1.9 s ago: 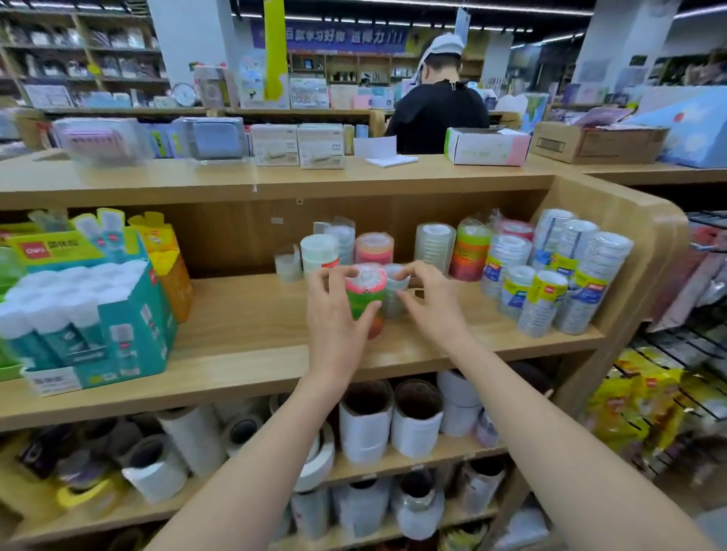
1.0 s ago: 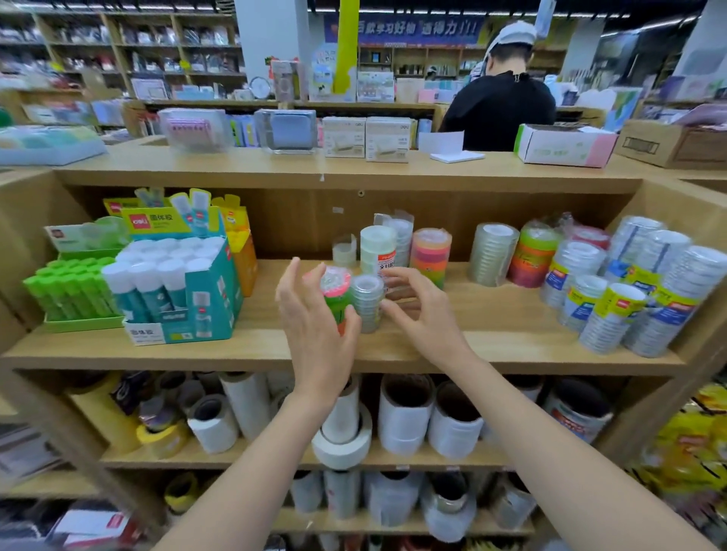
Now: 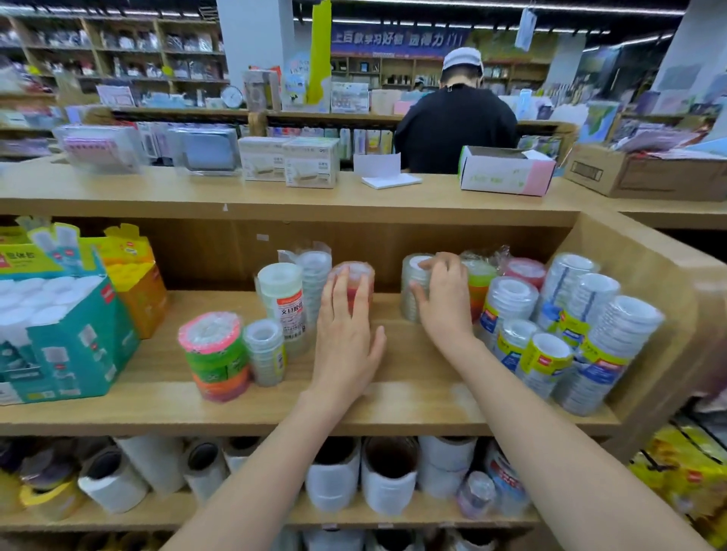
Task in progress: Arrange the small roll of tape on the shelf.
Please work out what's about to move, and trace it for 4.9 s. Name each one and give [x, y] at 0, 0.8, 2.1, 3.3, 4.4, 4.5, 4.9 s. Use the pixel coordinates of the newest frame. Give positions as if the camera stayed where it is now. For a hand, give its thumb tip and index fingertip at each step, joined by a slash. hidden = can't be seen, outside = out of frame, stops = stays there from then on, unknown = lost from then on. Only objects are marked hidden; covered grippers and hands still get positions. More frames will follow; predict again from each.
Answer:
wide clear tape stack: [416, 284] [366, 346] [375, 314] [377, 298] [440, 308] [439, 308] [374, 330]
rainbow tape stack: [353, 279] [353, 279] [410, 290] [422, 284] [408, 283] stops
left hand: [376, 326]/[361, 275] [375, 347]/[343, 290] [392, 323]/[378, 296] [402, 310]/[369, 267] [453, 313]/[437, 282] [450, 316]/[433, 282] [357, 302]/[365, 281]
right hand: [415, 283]/[424, 266] [365, 328]/[368, 312] [408, 299]/[422, 268] [428, 276]/[429, 254] [475, 304]/[488, 276] [475, 304]/[486, 277] [397, 270]/[392, 250]

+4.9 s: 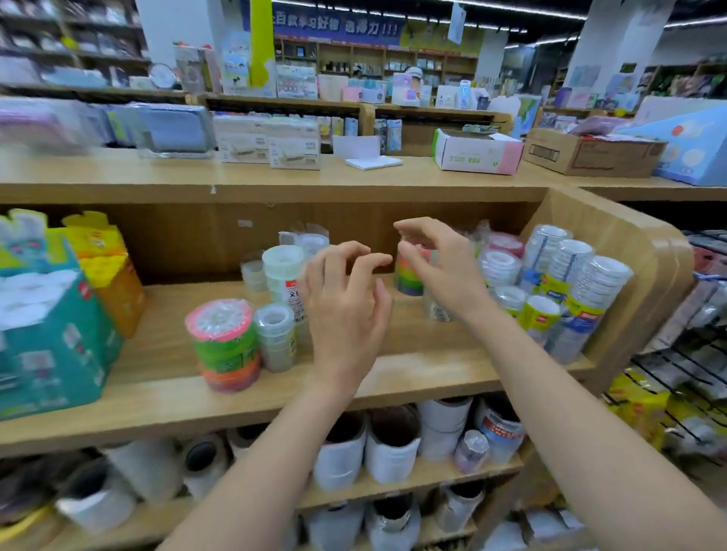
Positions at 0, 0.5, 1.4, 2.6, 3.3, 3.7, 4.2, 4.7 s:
pink, green and orange tape stack: [225, 344] [225, 344] [333, 322] [382, 305] [379, 313] [373, 311] [363, 306] [366, 283]
short narrow clear tape stack: [276, 336] [276, 336] [370, 335] [416, 326] [420, 326] [426, 324] [411, 320] [411, 320]
pale green tape stack with red and white label: [285, 279] [285, 279] [401, 301] [473, 297] [477, 284] stops
tall clear tape stack in open wrapper: [312, 247] [312, 247] [312, 247] [312, 247] [312, 247] [312, 247] [312, 247] [315, 261]
left hand: [373, 278]/[380, 256] [283, 326]/[218, 280] [370, 334]/[347, 287] [423, 333]/[413, 290] [400, 334]/[371, 287] [391, 328]/[365, 284] [335, 297]/[315, 272] [325, 282]/[304, 260]
right hand: [402, 246]/[395, 227] [282, 294]/[277, 257] [394, 294]/[401, 266] [463, 292]/[486, 259] [414, 330]/[417, 301] [425, 335]/[427, 309] [377, 300]/[391, 259] [370, 293]/[378, 254]

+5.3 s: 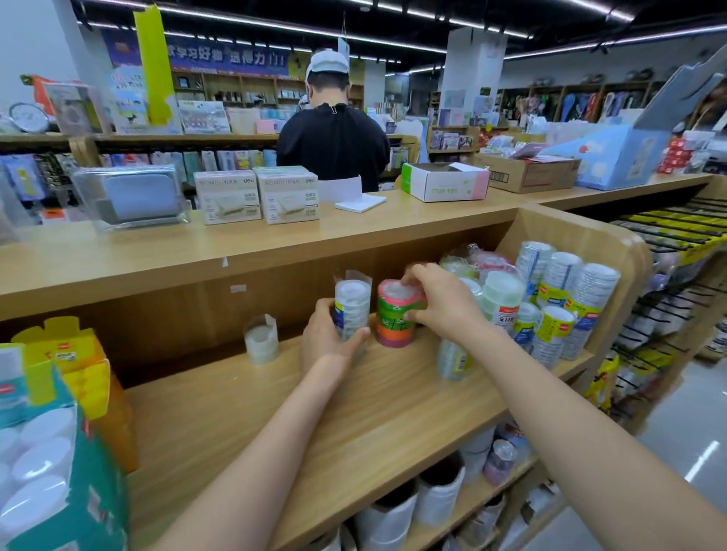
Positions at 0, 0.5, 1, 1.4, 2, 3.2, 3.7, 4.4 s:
pink, green and orange tape stack: [396, 312] [394, 308] [390, 297] stops
short narrow clear tape stack: [453, 359] [453, 359] [453, 359] [453, 359] [453, 359] [403, 328] stops
pale green tape stack with red and white label: [500, 302] [500, 302] [500, 302] [500, 302] [497, 317] [493, 330] [485, 332] [491, 332]
tall clear tape stack in open wrapper: [352, 308] [358, 313] [370, 320] [414, 322] [433, 306] [434, 312] stops
left hand: [368, 328]/[338, 304] [374, 332]/[344, 306] [387, 337]/[360, 311] [418, 341]/[394, 320] [434, 327]/[415, 317] [413, 336]/[383, 314] [502, 362]/[465, 319] [510, 355]/[474, 322]
right hand: [404, 317]/[404, 283] [395, 310]/[402, 282] [420, 306]/[411, 283] [495, 307]/[494, 278] [496, 309]/[500, 286] [492, 319]/[495, 300] [536, 328]/[544, 297] [545, 346]/[566, 312]

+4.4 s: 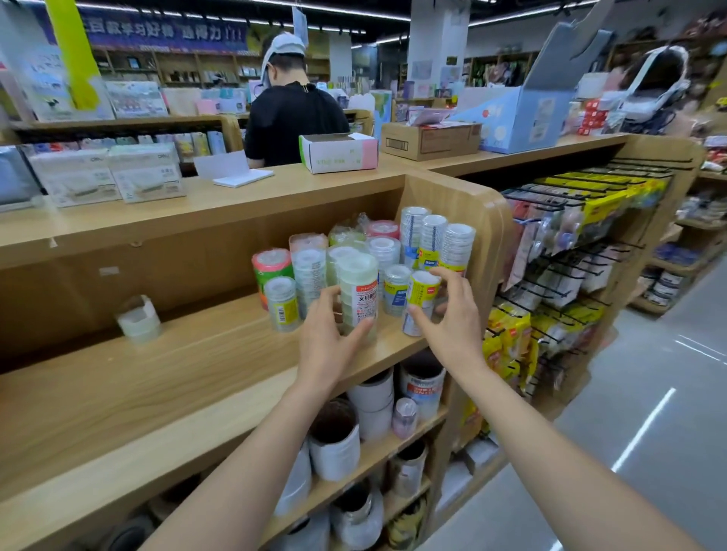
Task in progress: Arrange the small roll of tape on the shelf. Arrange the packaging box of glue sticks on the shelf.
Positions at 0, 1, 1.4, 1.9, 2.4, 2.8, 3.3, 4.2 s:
pale green tape stack with red and white label: [358, 295] [426, 285] [432, 272] [432, 285] stops
narrow tape stack with yellow label at top: [420, 302] [453, 304] [439, 313] [363, 316] [379, 295] [386, 290] stops
left hand: [374, 316]/[346, 288] [427, 305]/[406, 297] [416, 322]/[415, 302] [379, 326]/[355, 305] [388, 307]/[366, 294] [388, 306]/[373, 296] [264, 348]/[261, 344] [117, 394]/[94, 370]
right hand: [411, 305]/[429, 272] [449, 307]/[463, 274] [434, 315]/[452, 281] [419, 307]/[431, 279] [422, 307]/[445, 277] [428, 312]/[440, 297] [319, 342]/[314, 320] [141, 348]/[138, 286]

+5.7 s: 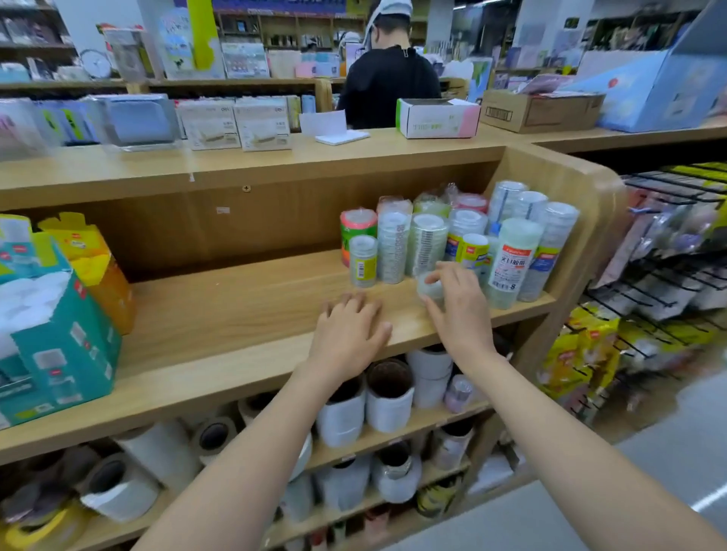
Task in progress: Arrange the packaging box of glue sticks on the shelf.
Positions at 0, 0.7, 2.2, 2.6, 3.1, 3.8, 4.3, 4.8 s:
small clear tape roll in torn wrapper: [429, 287] [431, 276] hidden [434, 273] [434, 273] [434, 273] hidden hidden
large teal box of white glue sticks: [48, 335] [48, 335] [31, 341] [158, 315] [257, 263] [275, 247] stops
yellow box of glue sticks: [93, 273] [93, 273] [93, 273] [93, 273] [93, 273] [93, 273] [93, 273] [101, 296]
left hand: [388, 322]/[379, 299] [394, 320]/[380, 295] outside [95, 375]/[79, 345] [222, 301]/[210, 281] [233, 293]/[220, 270] outside outside
right hand: [426, 302]/[431, 286] [429, 300]/[425, 278] [15, 385]/[55, 304] [149, 342]/[183, 285] [260, 281]/[287, 244] [281, 253]/[318, 206] [54, 323]/[63, 262] [76, 316]/[74, 288]

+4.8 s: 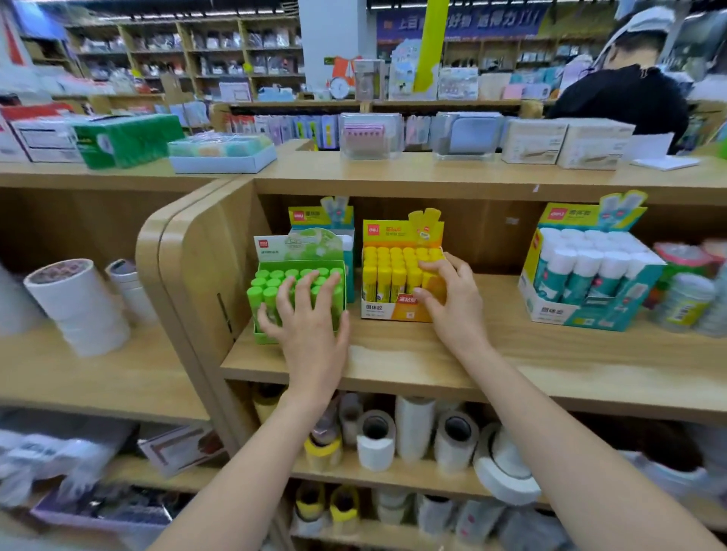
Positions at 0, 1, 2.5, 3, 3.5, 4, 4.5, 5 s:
yellow box of glue sticks: [400, 276] [374, 308] [547, 326] stops
green box of glue sticks: [298, 291] [278, 300] [279, 300] [279, 300] [283, 295] [280, 294] [291, 275] [286, 280]
small teal box of white glue sticks: [327, 227] [327, 227] [327, 227] [327, 227] [350, 258] [383, 269] stops
left hand: [343, 312]/[334, 275] [301, 318]/[295, 292] [381, 342]/[364, 309] [323, 327]/[292, 276] [328, 314]/[296, 277] [328, 326]/[299, 280] [330, 304]/[308, 261] [393, 321]/[382, 280]
right hand: [416, 290]/[419, 266] [389, 322]/[392, 292] [459, 312]/[458, 278] [347, 278]/[349, 248] [372, 263]/[373, 256] [390, 286]/[391, 258] [418, 273]/[412, 256] [451, 275]/[445, 249]

